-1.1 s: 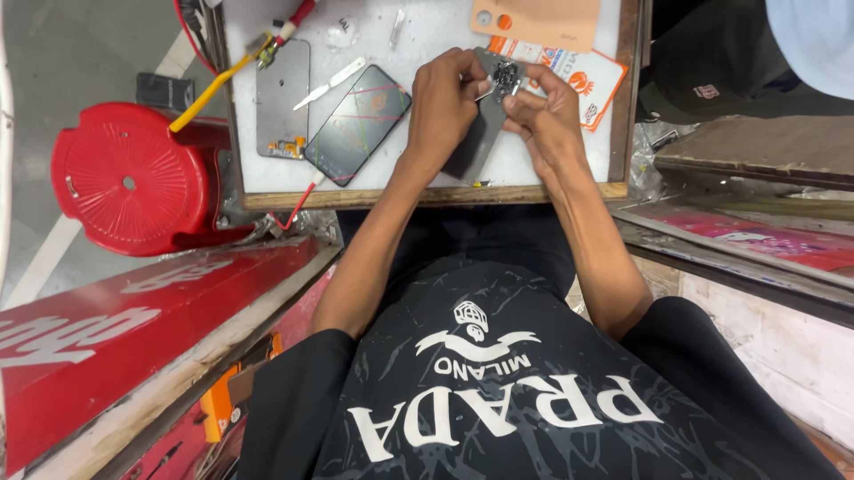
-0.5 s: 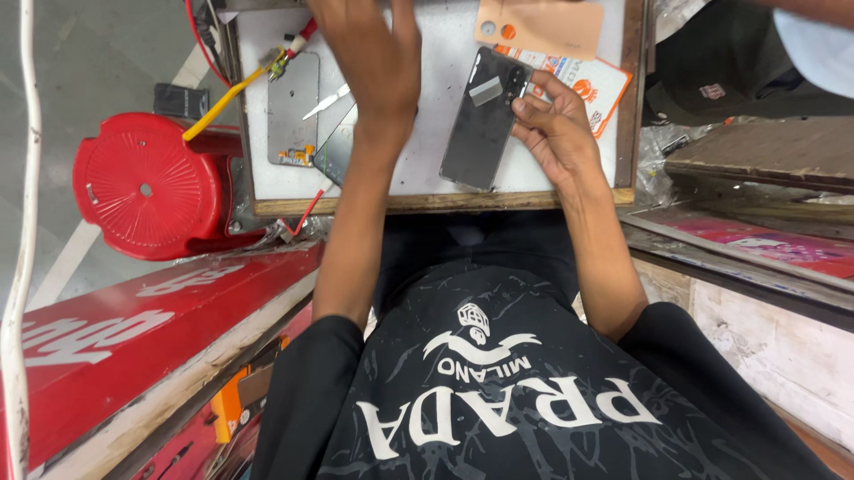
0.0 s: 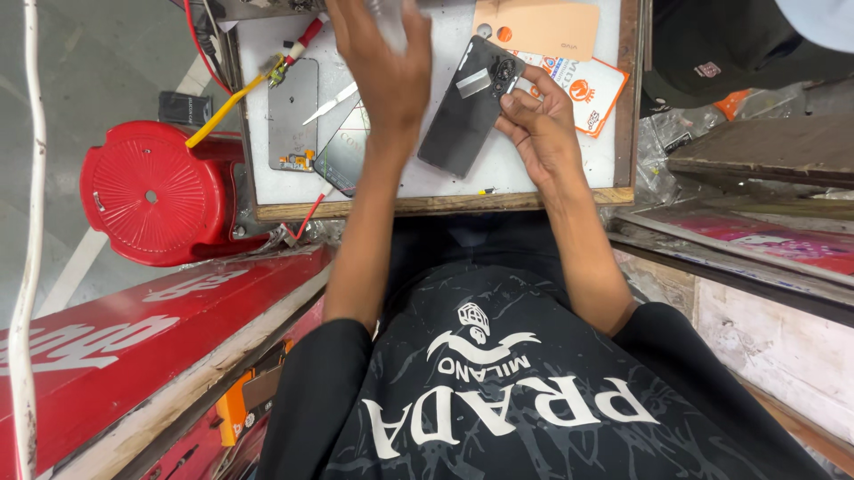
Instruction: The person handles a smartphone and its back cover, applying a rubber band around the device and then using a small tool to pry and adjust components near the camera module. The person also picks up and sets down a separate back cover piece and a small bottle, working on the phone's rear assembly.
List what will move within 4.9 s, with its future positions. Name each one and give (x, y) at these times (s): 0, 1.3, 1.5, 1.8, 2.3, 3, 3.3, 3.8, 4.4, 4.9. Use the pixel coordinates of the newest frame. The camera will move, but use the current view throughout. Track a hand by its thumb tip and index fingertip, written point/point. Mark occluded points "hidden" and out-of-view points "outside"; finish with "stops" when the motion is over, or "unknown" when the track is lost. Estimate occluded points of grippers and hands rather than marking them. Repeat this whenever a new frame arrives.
dark smartphone with exposed camera module: (471, 107) (467, 103) (469, 100) (470, 100) (475, 104) (477, 105) (478, 107) (475, 119) (472, 110) (472, 84)
right hand: (500, 98)/(506, 69) (496, 100)/(515, 51) (500, 102)/(520, 51) (510, 89)/(517, 56) (503, 98)/(505, 69) (504, 96)/(510, 67) (503, 98)/(509, 69) (501, 106)/(503, 76) (501, 91)/(495, 83) (513, 84)/(508, 81)

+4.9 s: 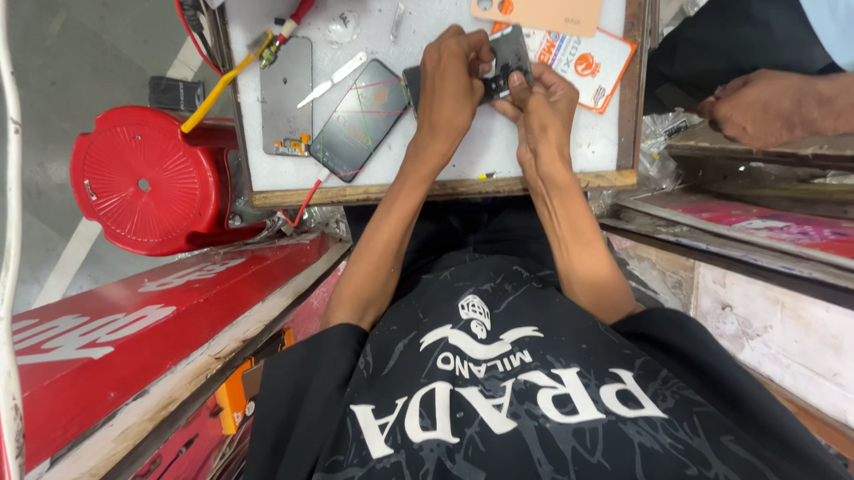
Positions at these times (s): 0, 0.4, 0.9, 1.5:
dark smartphone with exposed camera module: (471, 75) (470, 83) (474, 94) (469, 92)
right hand: (513, 75)/(508, 72) (514, 78)/(510, 74) (508, 85)/(504, 81) (539, 68)/(527, 67)

